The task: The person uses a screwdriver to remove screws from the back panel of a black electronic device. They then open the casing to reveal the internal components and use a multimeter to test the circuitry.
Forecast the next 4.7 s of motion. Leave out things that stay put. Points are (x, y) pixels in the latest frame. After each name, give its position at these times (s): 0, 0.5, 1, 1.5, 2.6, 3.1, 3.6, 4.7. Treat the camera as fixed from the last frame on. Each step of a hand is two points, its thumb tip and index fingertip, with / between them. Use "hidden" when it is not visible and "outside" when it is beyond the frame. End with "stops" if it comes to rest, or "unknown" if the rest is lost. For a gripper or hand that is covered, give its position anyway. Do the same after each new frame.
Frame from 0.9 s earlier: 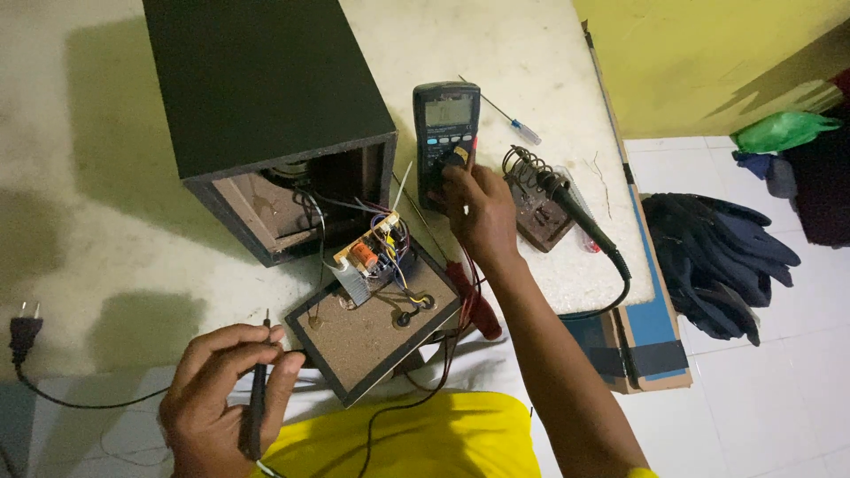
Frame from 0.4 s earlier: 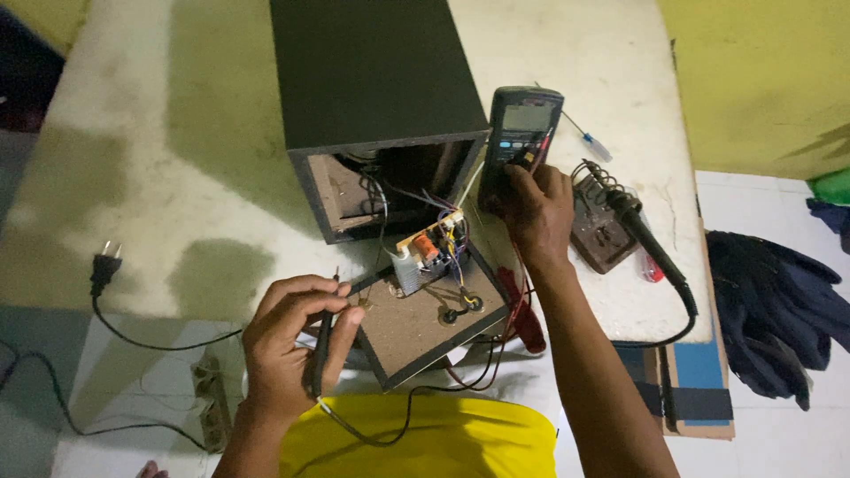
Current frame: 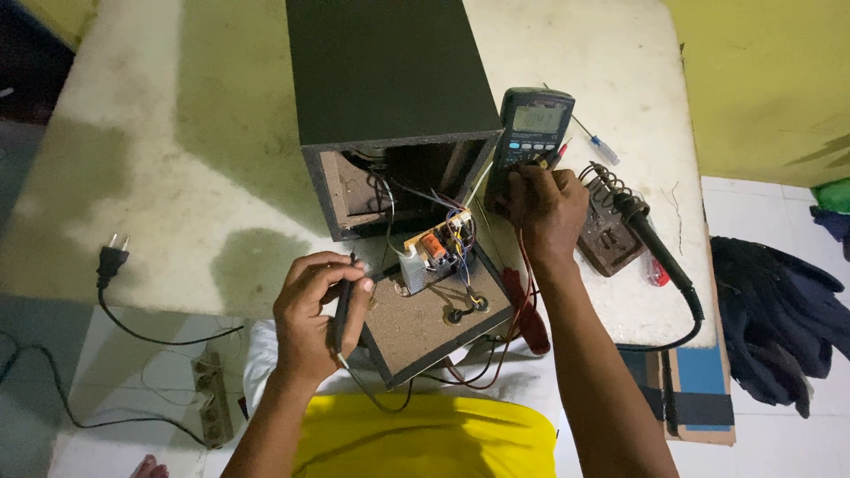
black multimeter probe: (343, 311) (337, 307) (378, 299) (375, 297) (394, 287) (399, 287) hidden (336, 290)
red multimeter probe: (558, 157) (571, 188) (501, 245) (503, 213) (487, 230) (491, 229) (486, 227) (494, 219)
left hand: (365, 280)/(357, 273) (360, 270)/(366, 257) (403, 265)/(404, 253) (395, 261)/(398, 250) (410, 250)/(398, 248) (407, 244)/(401, 251) (409, 250)/(396, 246) (351, 252)/(352, 246)
right hand: (518, 176)/(521, 173) (544, 207)/(543, 194) (475, 283)/(474, 262) (426, 292)/(471, 237) (406, 260)/(459, 238) (408, 262)/(458, 242) (428, 250)/(461, 233) (418, 282)/(468, 242)

